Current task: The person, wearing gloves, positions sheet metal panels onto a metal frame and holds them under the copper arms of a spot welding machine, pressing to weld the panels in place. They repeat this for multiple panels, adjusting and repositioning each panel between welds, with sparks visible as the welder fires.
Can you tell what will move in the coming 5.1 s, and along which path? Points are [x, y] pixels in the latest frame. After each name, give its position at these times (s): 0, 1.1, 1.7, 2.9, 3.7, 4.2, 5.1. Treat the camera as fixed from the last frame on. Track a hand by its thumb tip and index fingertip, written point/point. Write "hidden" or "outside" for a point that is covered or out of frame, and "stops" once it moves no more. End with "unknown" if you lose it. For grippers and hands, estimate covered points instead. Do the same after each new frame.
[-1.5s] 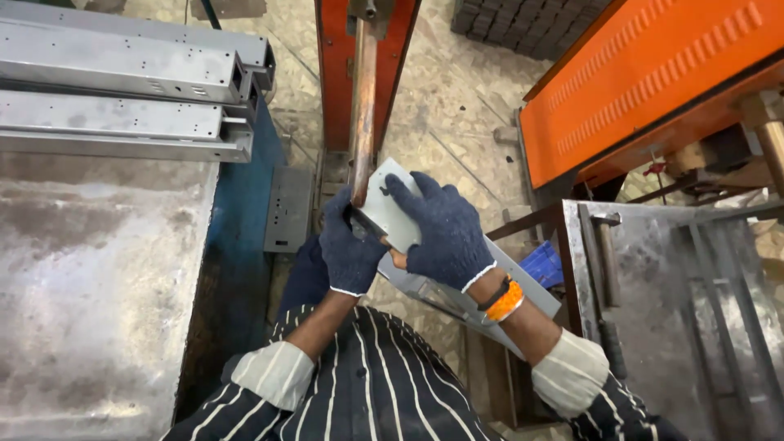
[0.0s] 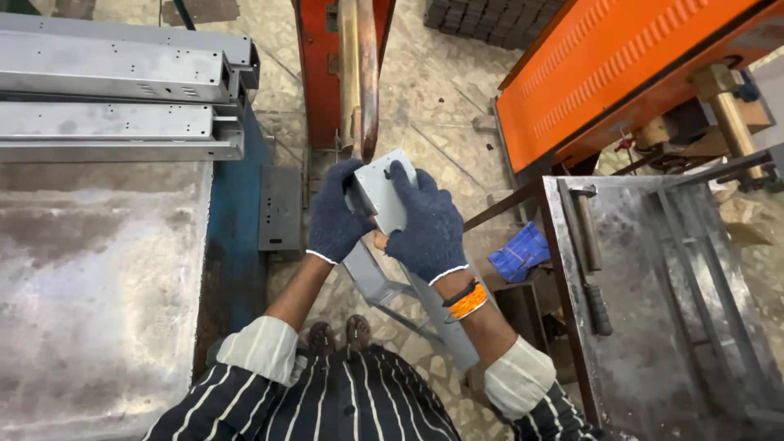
grey sheet metal frame: [404, 263] [428, 234] [424, 246] [438, 293] [472, 253] [471, 243] [449, 250]
hammer with wooden handle: [588, 223] [588, 223] [588, 223] [588, 223] [588, 223] [568, 207] [584, 236]
small flat metal strip: [363, 196] [362, 186] [359, 188] [379, 215] [467, 204] [449, 193] [453, 193]
left hand: [381, 211]/[357, 166] [381, 197]/[346, 158] [380, 204]/[351, 157] [361, 216]/[365, 219] [456, 199]/[449, 206] [439, 193]/[431, 199] [442, 190]/[433, 198]
right hand: [379, 242]/[394, 167] [383, 212]/[375, 144] [378, 216]/[380, 151] [416, 282]/[448, 206] [571, 221]/[576, 212] [563, 228]/[571, 228] [585, 249]/[594, 225]

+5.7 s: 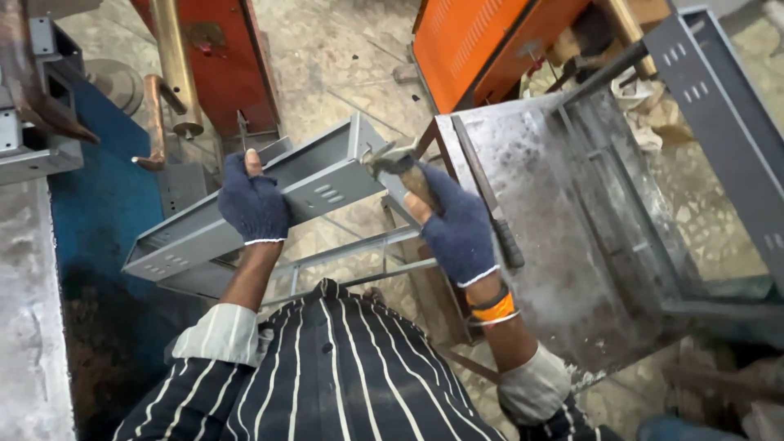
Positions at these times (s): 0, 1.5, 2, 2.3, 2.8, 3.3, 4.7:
grey sheet metal frame: [300, 214] [309, 219] [305, 229] [305, 234] [313, 236] [341, 227] [201, 264]
hammer with wooden handle: [414, 181] [391, 229] [458, 170] [487, 133] [480, 146] [474, 158] [474, 158]
small flat metal strip: [273, 151] [275, 159] [265, 168] [266, 178] [277, 171] [322, 166] hidden
left hand: [252, 151]/[256, 164] [250, 161]/[257, 178] [243, 172]/[253, 191] [243, 181]/[250, 200] [257, 172]/[260, 186] [303, 170]/[302, 182] [173, 250]/[171, 226]
right hand: [412, 197]/[424, 165] [404, 234]/[392, 206] [460, 178]/[470, 158] [479, 150]/[485, 138] [461, 123]/[458, 104] [332, 212]/[338, 216] [250, 257]/[262, 242]

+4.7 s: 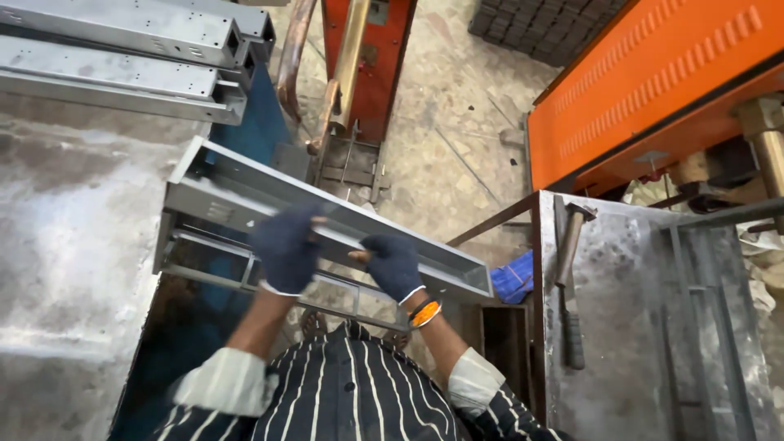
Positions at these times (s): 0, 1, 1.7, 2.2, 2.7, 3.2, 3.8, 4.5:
grey sheet metal frame: [318, 245] [306, 258] [260, 262] [252, 217] [259, 195] [258, 182] [247, 184] [271, 177]
small flat metal strip: hidden [288, 185] [247, 189] [259, 146] [275, 115] [257, 105] [270, 167] [346, 130]
left hand: [312, 226]/[321, 208] [264, 175]/[271, 203] [216, 187]/[235, 203] [233, 135]/[245, 157] [250, 115]/[243, 137] [238, 108]/[238, 131] [254, 166]/[258, 163] [281, 130]/[266, 98]
right hand: [351, 254]/[363, 245] [386, 264]/[397, 251] [330, 214]/[338, 177] [294, 200]/[327, 115] [300, 172]/[334, 99] [294, 170]/[326, 104] [281, 182]/[305, 152] [363, 162]/[355, 128]

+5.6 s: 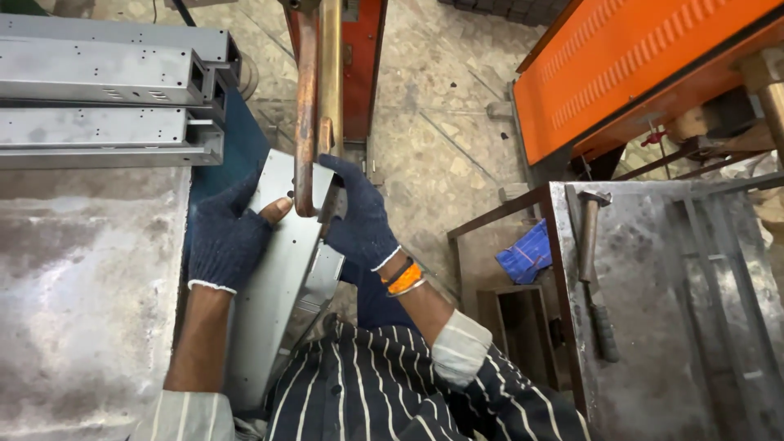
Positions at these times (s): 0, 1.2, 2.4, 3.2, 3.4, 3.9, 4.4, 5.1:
grey sheet metal frame: [279, 269] [268, 271] [272, 251] [214, 257] [218, 272] [262, 322] [362, 339] [422, 287]
small flat metal strip: hidden hidden hidden hidden hidden [351, 230] [448, 256] [521, 228]
left hand: [287, 206]/[258, 175] [276, 210]/[259, 180] [288, 185]/[273, 165] [270, 179]/[249, 169] [249, 161]/[242, 189] [272, 219]/[273, 241] [432, 260]/[407, 218] [521, 242]/[495, 259]
right hand: [305, 216]/[326, 161] [303, 232]/[319, 171] [322, 207]/[337, 155] [302, 252]/[329, 193] [323, 248]/[331, 194] [372, 276]/[364, 241] [469, 261]/[465, 253] [495, 334]/[508, 318]

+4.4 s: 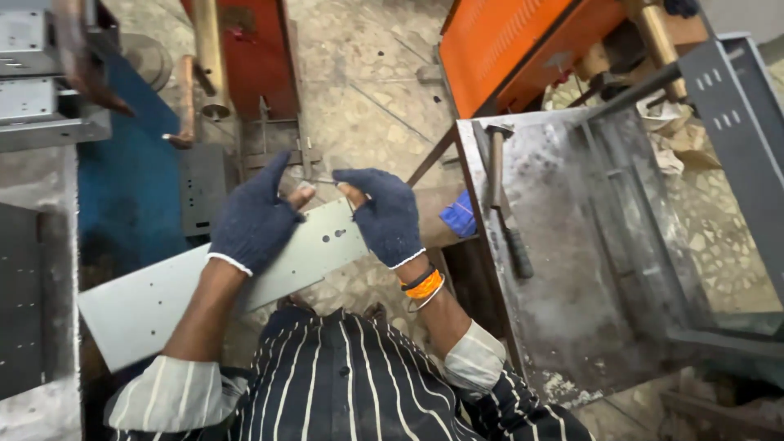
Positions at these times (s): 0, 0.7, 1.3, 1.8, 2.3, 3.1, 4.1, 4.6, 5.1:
grey sheet metal frame: [239, 276] [320, 229] [416, 257] [560, 256] [647, 241] [673, 222] [657, 195] stops
grey sheet metal frame: [18, 300] [18, 300] [18, 300] [18, 300] [18, 300] [18, 300] [18, 300] outside outside
small flat metal strip: [321, 181] [399, 150] [391, 97] [408, 166] [444, 176] [492, 190] [177, 250] [34, 277] hidden
left hand: [311, 191]/[286, 153] [397, 162]/[381, 187] [386, 108]/[391, 118] [410, 174]/[420, 173] [484, 196]/[475, 209] [500, 200]/[493, 206] [172, 205]/[166, 202] outside [100, 262]/[87, 268]
right hand: [343, 184]/[340, 177] [410, 273]/[423, 257] [428, 267]/[450, 272] [537, 206]/[571, 233] [636, 165]/[660, 180] [671, 181]/[679, 166] [322, 216]/[323, 213] [287, 247]/[288, 241] [313, 258]/[313, 251]

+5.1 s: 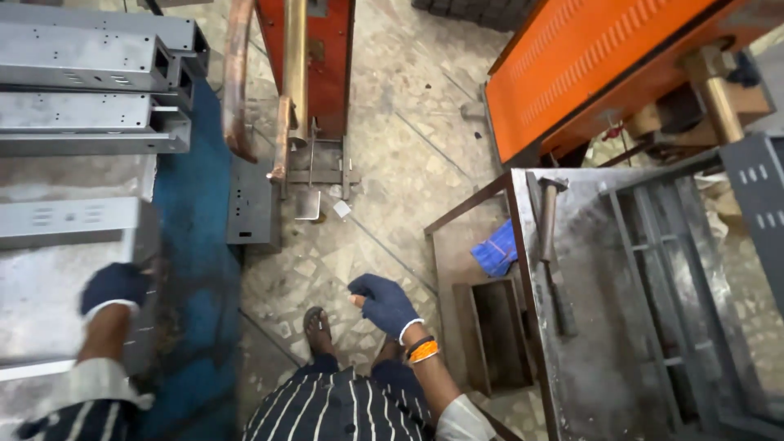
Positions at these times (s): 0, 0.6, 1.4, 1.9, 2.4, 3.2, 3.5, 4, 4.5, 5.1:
grey sheet metal frame: [67, 282] [289, 303] [567, 321] [523, 339] [418, 333] [298, 270] [257, 251] [230, 252] [222, 242] [222, 241]
small flat metal strip: hidden hidden [443, 260] hidden hidden hidden hidden [217, 234] [208, 191] [210, 177]
left hand: [155, 268]/[142, 271] [435, 245]/[417, 252] [433, 264]/[443, 255] [417, 267]/[402, 212] [336, 276]/[312, 235] [324, 265]/[333, 269] [314, 267]/[315, 282] [211, 234]/[198, 203] [209, 194]/[210, 179] [202, 180]/[204, 170]
right hand: [352, 299]/[352, 290] [419, 247]/[403, 248] [520, 263]/[491, 240] [493, 298]/[466, 258] [398, 293]/[376, 265] [330, 209]/[330, 186] [262, 241]/[275, 158] stops

